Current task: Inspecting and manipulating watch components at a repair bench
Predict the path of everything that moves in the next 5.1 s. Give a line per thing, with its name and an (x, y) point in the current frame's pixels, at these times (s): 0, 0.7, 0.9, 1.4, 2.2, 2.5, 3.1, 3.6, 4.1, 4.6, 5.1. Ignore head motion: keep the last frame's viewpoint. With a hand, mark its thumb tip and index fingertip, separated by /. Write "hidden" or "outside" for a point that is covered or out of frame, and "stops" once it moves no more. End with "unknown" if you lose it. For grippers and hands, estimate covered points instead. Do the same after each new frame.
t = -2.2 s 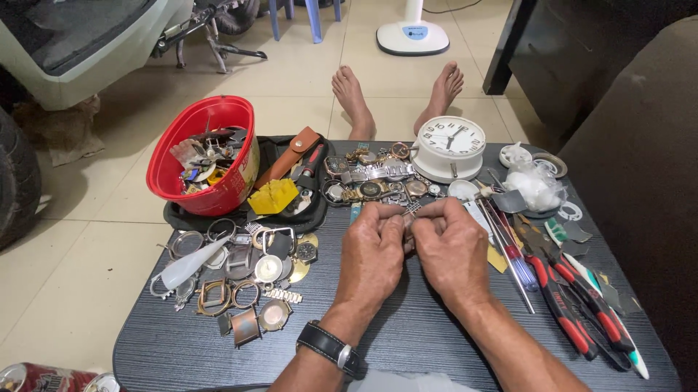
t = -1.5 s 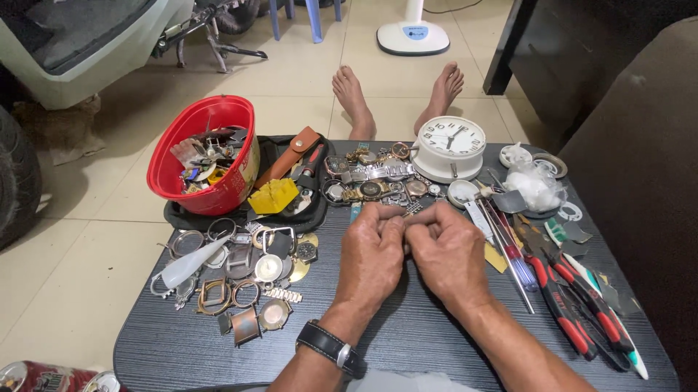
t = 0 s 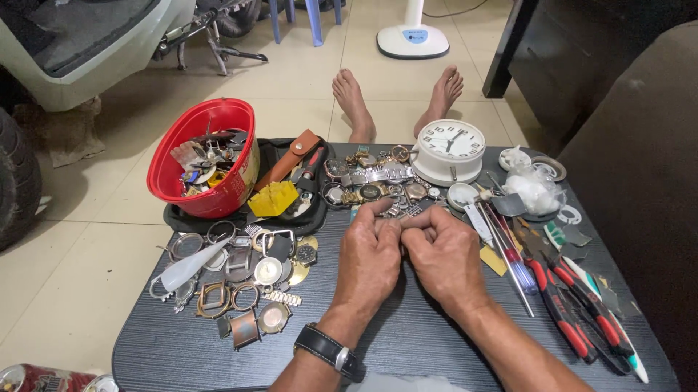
left hand: (392, 226)/(391, 206) (393, 225)/(400, 216) (388, 223)/(395, 209) (392, 228)/(402, 214) (395, 224)/(403, 215) (395, 226)/(406, 217) (382, 219)/(390, 209) (398, 224)/(407, 216) (381, 219)/(391, 207) (396, 223)/(405, 214) (380, 219)/(392, 207)

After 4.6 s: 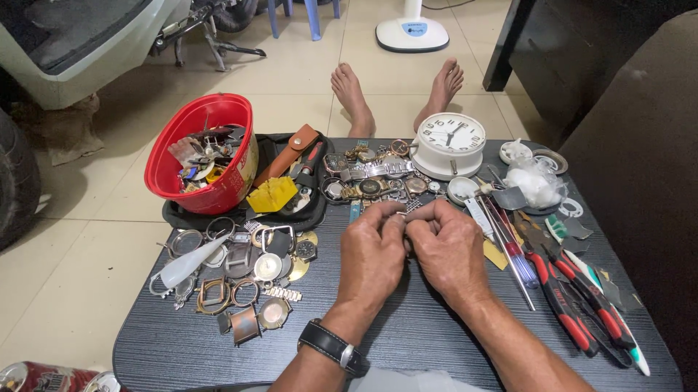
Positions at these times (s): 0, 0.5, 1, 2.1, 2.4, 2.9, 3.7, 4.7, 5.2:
left hand: (396, 220)/(405, 210) (380, 216)/(392, 203) (393, 222)/(406, 209) (397, 224)/(409, 213) (391, 219)/(404, 208) (379, 215)/(387, 201) (394, 224)/(393, 216) (393, 224)/(400, 199) (395, 230)/(406, 207)

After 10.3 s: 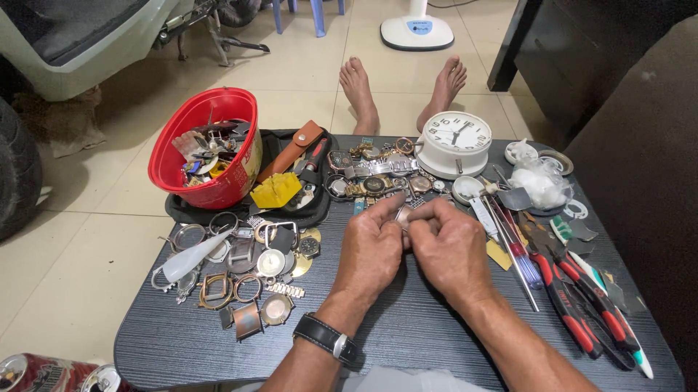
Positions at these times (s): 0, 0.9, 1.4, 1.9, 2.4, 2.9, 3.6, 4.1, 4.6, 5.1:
left hand: (391, 229)/(405, 198) (387, 226)/(398, 196) (391, 225)/(402, 198) (393, 228)/(406, 201) (389, 221)/(396, 194) (396, 221)/(409, 197) (395, 227)/(409, 204) (383, 220)/(393, 192) stops
right hand: (419, 229)/(405, 221) (412, 234)/(398, 228) (410, 233)/(396, 228) (413, 232)/(399, 225) (416, 233)/(409, 228) (414, 230)/(410, 223) (414, 231)/(410, 222) (413, 231)/(411, 224) (412, 230)/(409, 225) (419, 225)/(419, 214)

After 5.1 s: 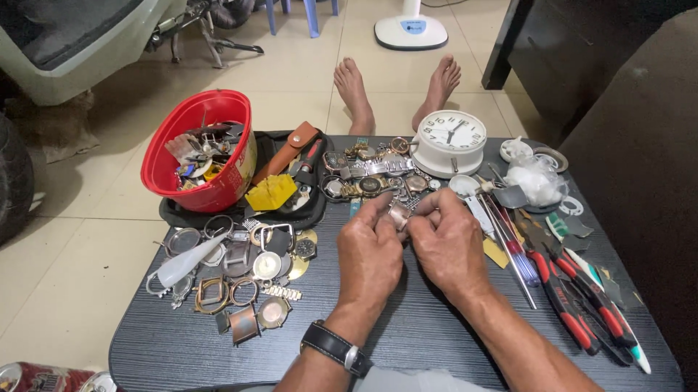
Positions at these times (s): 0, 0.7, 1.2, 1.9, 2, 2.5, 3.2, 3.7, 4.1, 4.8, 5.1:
left hand: (385, 220)/(392, 194) (380, 218)/(386, 193) (382, 219)/(391, 192) (384, 217)/(391, 193) (388, 222)/(398, 197) (387, 218)/(393, 195) (377, 216)/(383, 191) (382, 218)/(389, 193) (385, 218)/(392, 196) (383, 219)/(374, 187) (389, 213)/(394, 200)
right hand: (416, 225)/(417, 215) (411, 233)/(408, 225) (407, 232)/(404, 225) (405, 233)/(401, 225) (405, 230)/(403, 221) (404, 230)/(401, 222) (406, 230)/(403, 222) (409, 232)/(403, 223) (405, 230)/(402, 223) (405, 230)/(402, 225) (408, 229)/(406, 219)

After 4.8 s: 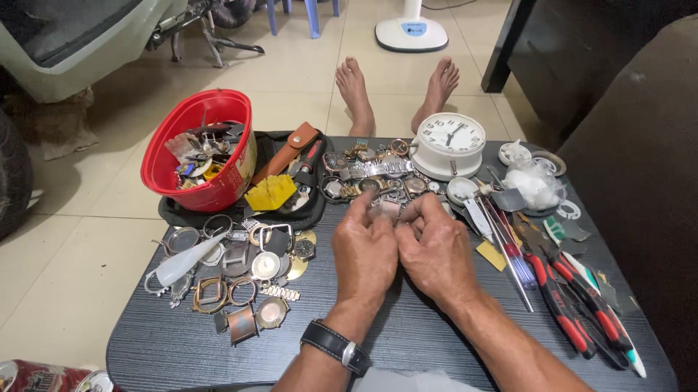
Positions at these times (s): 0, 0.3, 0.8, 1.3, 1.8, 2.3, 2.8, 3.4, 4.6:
rectangular metal watch with link bracelet: (389, 209) (390, 209) (396, 215) (399, 215) (400, 210) stops
left hand: (381, 220)/(373, 188) (387, 214)/(392, 201) (395, 221)/(398, 216) (393, 220)/(397, 209) (391, 217)/(399, 202) (384, 211)/(396, 201) (394, 214)/(401, 204) (392, 219)/(403, 204) (396, 222)/(404, 210)
right hand: (403, 232)/(400, 226) (406, 230)/(404, 221) (415, 224)/(415, 215) stops

